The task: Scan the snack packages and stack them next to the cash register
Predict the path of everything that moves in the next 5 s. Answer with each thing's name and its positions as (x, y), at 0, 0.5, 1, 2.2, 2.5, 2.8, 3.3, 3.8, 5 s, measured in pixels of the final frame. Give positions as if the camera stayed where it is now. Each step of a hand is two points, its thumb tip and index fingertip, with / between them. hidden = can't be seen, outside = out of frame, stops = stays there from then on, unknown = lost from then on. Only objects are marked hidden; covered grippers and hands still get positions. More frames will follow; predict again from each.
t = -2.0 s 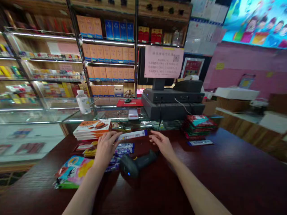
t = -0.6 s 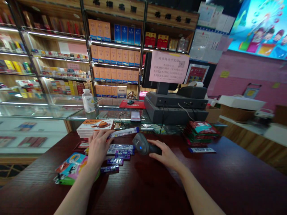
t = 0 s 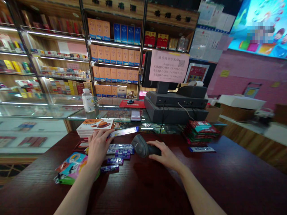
black handheld barcode scanner: (145, 148) (134, 164) stops
slim blue-and-white snack packet: (124, 131) (125, 132) (133, 135) (138, 139) (138, 141) (140, 141) (149, 141) (174, 145) (207, 149)
left hand: (112, 137)/(114, 130) (113, 137)/(116, 130) (119, 139)/(122, 132) (126, 140)/(127, 136) (126, 145)/(128, 138) (127, 143)/(131, 137) (135, 143)/(140, 135) (161, 148)/(162, 143) (196, 155)/(197, 153)
right hand: (149, 156)/(146, 145) (140, 174)/(135, 157) (150, 143)/(147, 141) (153, 140)/(151, 139) (152, 145)/(150, 142) (154, 144)/(150, 138) (163, 144)/(159, 136) (188, 148)/(184, 143) (220, 155)/(215, 152)

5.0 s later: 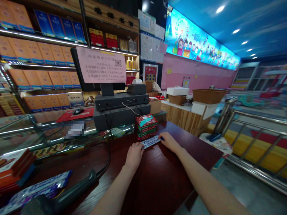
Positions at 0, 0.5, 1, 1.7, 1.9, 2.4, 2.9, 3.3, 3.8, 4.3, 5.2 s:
slim blue-and-white snack packet: (151, 140) (150, 141) (146, 143) stops
slim blue-and-white snack packet: (40, 185) (40, 185) (40, 185) (40, 185) (40, 185) (40, 185) (40, 185) (38, 187) (48, 173) (50, 171) (43, 175)
left hand: (142, 150)/(144, 148) (141, 151)/(143, 146) (130, 154)/(133, 150) (75, 162)/(81, 158) (48, 172)/(58, 166) (4, 198)/(26, 189) (7, 199)/(26, 189) (18, 193)/(25, 190) (35, 175)/(42, 169) (24, 176)/(39, 169) (31, 184)/(36, 168)
right hand: (163, 140)/(159, 140) (162, 141)/(158, 140) (153, 144)/(148, 144) (115, 155)/(109, 157) (100, 160)/(94, 163) (71, 173)/(65, 176) (63, 180)/(57, 177) (64, 176)/(60, 175) (75, 163)/(76, 159) (75, 172)/(76, 158) (76, 159)/(81, 168)

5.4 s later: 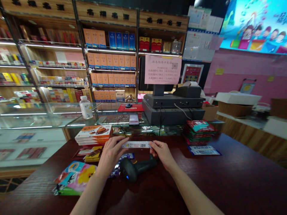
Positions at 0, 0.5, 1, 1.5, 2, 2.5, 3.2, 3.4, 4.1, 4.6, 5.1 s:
black handheld barcode scanner: (135, 168) (135, 168) (135, 169) (137, 166) (146, 151) (146, 150) (136, 168) stops
slim blue-and-white snack packet: (135, 145) (128, 140) (123, 138) (123, 137) (123, 137) (123, 136) (125, 137) (126, 138) (137, 145) (146, 144) (160, 147)
left hand: (126, 148)/(129, 138) (119, 145)/(121, 137) (116, 143)/(117, 135) (116, 142)/(116, 135) (114, 141)/(115, 134) (114, 141)/(115, 135) (116, 142)/(116, 135) (118, 142)/(118, 135) (127, 146)/(128, 138) (131, 142)/(132, 140) (144, 146)/(145, 142)
right hand: (149, 141)/(151, 150) (149, 149)/(148, 142) (149, 178)/(139, 159) (146, 172)/(138, 158) (151, 160)/(146, 146) (152, 159)/(148, 147) (144, 180)/(138, 160) (144, 157)/(141, 149) (150, 143)/(149, 142) (158, 142)/(156, 141) (168, 151)/(165, 144)

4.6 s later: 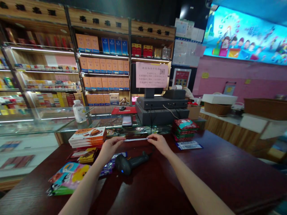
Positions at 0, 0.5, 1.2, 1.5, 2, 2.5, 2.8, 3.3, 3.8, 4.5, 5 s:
slim blue-and-white snack packet: (135, 140) (145, 141) (169, 145) (179, 148) (186, 146) (184, 144) (184, 144) (183, 144) (189, 144) stops
left hand: (123, 141)/(125, 140) (134, 143)/(136, 140) (161, 149)/(163, 140) (171, 152)/(173, 142) (180, 149)/(180, 141) (179, 145)/(177, 138) (180, 146)/(177, 138) (176, 147)/(177, 141) (156, 145)/(159, 144) (114, 145)/(119, 142) (102, 158)/(109, 153)
right hand: (148, 140)/(147, 139) (157, 147)/(154, 141) (185, 149)/(180, 140) (195, 151)/(190, 142) (202, 148)/(197, 141) (200, 145)/(194, 136) (199, 143)/(194, 136) (197, 145)/(192, 140) (174, 144)/(169, 141) (141, 147)/(136, 146) (128, 153)/(124, 151)

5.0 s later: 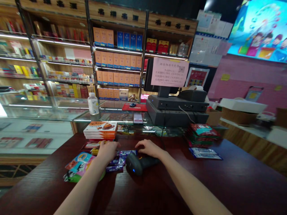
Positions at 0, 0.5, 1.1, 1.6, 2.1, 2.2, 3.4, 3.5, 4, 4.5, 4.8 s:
black handheld barcode scanner: (140, 164) (140, 164) (140, 164) (140, 164) (140, 164) (140, 164) (140, 164) (140, 164) (139, 163) (146, 150) (146, 150)
slim blue-and-white snack packet: (125, 153) (126, 149) (138, 140) (142, 140) (143, 139) (143, 140) (136, 138) (134, 137) (130, 136) stops
left hand: (114, 152)/(120, 148) (114, 148)/(119, 146) (127, 142)/(131, 134) (129, 142)/(128, 132) (130, 142)/(130, 139) (130, 142)/(130, 139) (123, 142)/(126, 135) (122, 141)/(125, 134) (119, 140)/(121, 133) (117, 139)/(119, 133) (116, 139)/(119, 132)
right hand: (139, 151)/(135, 149) (137, 152)/(132, 147) (148, 144)/(144, 138) (156, 144)/(153, 138) (157, 141)/(155, 138) (157, 141)/(155, 137) (152, 147)/(151, 138) (150, 157)/(147, 142) (145, 171)/(140, 156) (150, 158)/(147, 146) (151, 158)/(148, 147)

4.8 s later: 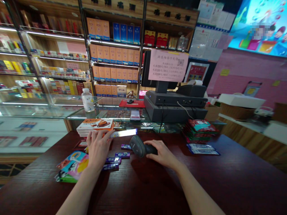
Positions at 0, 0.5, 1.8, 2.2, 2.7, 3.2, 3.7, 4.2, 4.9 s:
black handheld barcode scanner: (142, 148) (133, 160) stops
slim blue-and-white snack packet: (123, 133) (125, 133) (137, 140) (136, 140) (136, 141) (139, 139) (159, 141) (191, 145) (204, 147)
left hand: (111, 137)/(114, 130) (113, 137)/(115, 130) (126, 143)/(127, 134) (128, 144)/(128, 137) (126, 146)/(128, 138) (126, 142)/(129, 135) (145, 144)/(147, 137) (180, 148)/(182, 143) (195, 151)/(195, 144)
right hand: (147, 155)/(144, 145) (138, 168)/(134, 153) (152, 138)/(149, 137) (151, 137)/(149, 136) (151, 143)/(149, 139) (155, 142)/(150, 133) (175, 144)/(170, 135) (208, 149)/(202, 139) (217, 152)/(211, 143)

